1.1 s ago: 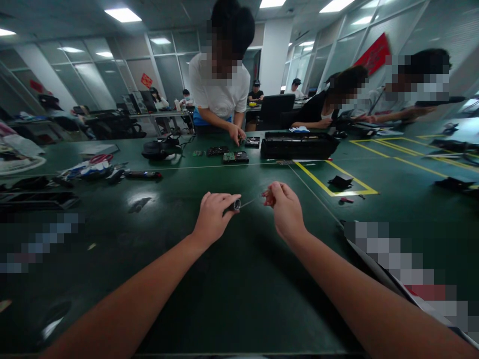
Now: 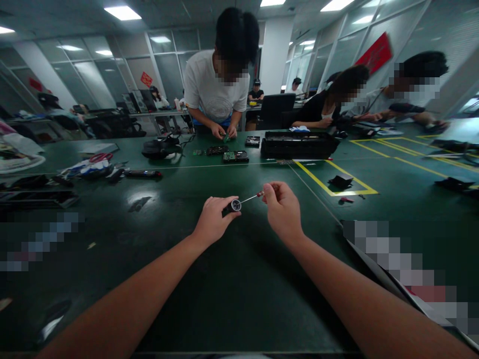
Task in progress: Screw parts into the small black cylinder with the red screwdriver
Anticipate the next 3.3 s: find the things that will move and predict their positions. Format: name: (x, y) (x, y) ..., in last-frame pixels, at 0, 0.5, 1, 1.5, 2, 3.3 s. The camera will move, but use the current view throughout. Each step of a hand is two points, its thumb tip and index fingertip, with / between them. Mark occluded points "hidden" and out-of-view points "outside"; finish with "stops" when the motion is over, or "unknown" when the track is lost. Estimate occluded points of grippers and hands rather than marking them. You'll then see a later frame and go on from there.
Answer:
red screwdriver: (258, 195) (251, 199) (253, 201) (254, 202) (255, 201) (273, 181)
small black cylinder: (234, 206) (230, 205) (231, 208) (231, 208) (231, 208) (245, 204)
left hand: (238, 212)/(239, 198) (235, 210)/(236, 198) (236, 212)/(238, 199) (237, 214)/(238, 200) (236, 214)/(238, 200) (255, 208)/(253, 202)
right hand: (265, 185)/(263, 189) (255, 195)/(251, 197) (258, 192)/(252, 189) (260, 189)/(253, 187) (261, 189)/(255, 189) (279, 180)/(275, 177)

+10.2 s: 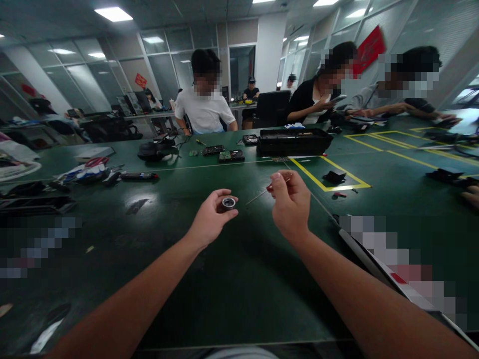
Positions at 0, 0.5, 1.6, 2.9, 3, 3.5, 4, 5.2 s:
red screwdriver: (266, 189) (252, 197) (249, 199) (247, 196) (245, 197) (247, 199) (247, 200) (254, 194)
left hand: (236, 211)/(229, 194) (241, 220)/(240, 202) (236, 215)/(237, 202) stops
right hand: (274, 174)/(269, 181) (256, 186)/(255, 191) (255, 190)/(248, 187) (252, 186)/(252, 192) (248, 188)/(251, 196) (251, 186)/(248, 195) (254, 189)/(248, 185) (263, 181)/(259, 187)

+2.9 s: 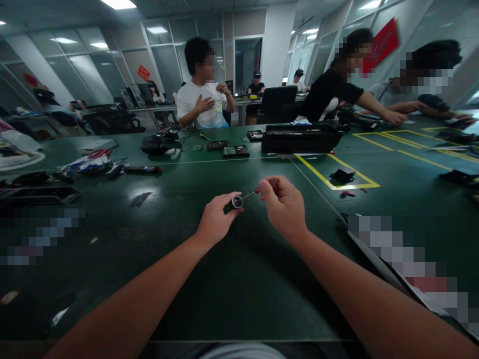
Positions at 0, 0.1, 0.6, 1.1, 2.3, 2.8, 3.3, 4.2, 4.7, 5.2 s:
small black cylinder: (234, 203) (234, 204) (234, 205) (233, 204) (235, 205) (237, 207) (237, 207) (237, 209) (238, 209) (220, 195)
left hand: (241, 209)/(242, 193) (240, 209)/(241, 193) (238, 210)/(241, 195) (237, 209)/(239, 195) (240, 210)/(242, 195) (242, 212)/(244, 196) (242, 213)/(245, 197) (243, 214)/(245, 199) (243, 213)/(245, 199) (227, 196)/(226, 187)
right hand: (261, 181)/(260, 188) (257, 184)/(259, 192) (260, 182)/(256, 191) (263, 185)/(256, 180) (273, 177)/(268, 182) (265, 181)/(262, 186) (254, 186)/(257, 190) (257, 187)/(256, 191) (260, 185)/(259, 189) (266, 180)/(264, 186)

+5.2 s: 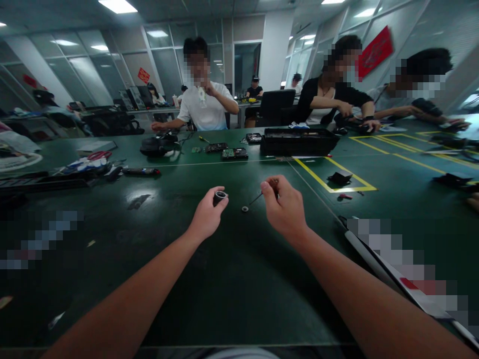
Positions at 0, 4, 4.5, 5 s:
small black cylinder: (219, 197) hidden hidden (86, 226)

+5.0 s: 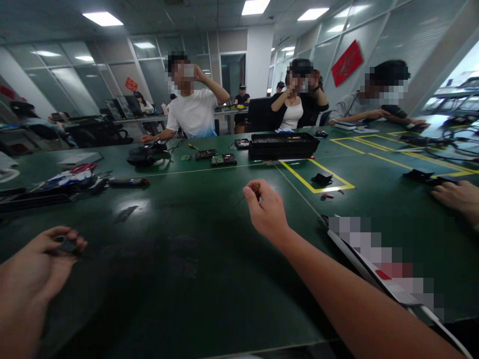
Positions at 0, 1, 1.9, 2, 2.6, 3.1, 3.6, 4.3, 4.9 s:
red screwdriver: (245, 196) (242, 198) (234, 208) (235, 207) (234, 204) (246, 196) (240, 201) (240, 202) (240, 206)
small black cylinder: (66, 244) (218, 216) (216, 215) (217, 216) (213, 213) (217, 213) (218, 215) (220, 218) (222, 219)
left hand: (74, 242)/(69, 233) (227, 223)/(227, 208) (222, 220)/(224, 205) (222, 221)/(224, 206) (220, 219)/(221, 204) (222, 219)/(224, 203) (223, 221)/(224, 203) (225, 223)/(227, 204) (225, 225)/(230, 207)
right hand: (246, 188)/(244, 192) (248, 191)/(245, 192) (237, 197)/(233, 204) (239, 196)/(233, 196) (240, 197)/(238, 192) (256, 184)/(252, 189) (246, 192)/(243, 195) (243, 195)/(242, 197) (240, 196)/(240, 200)

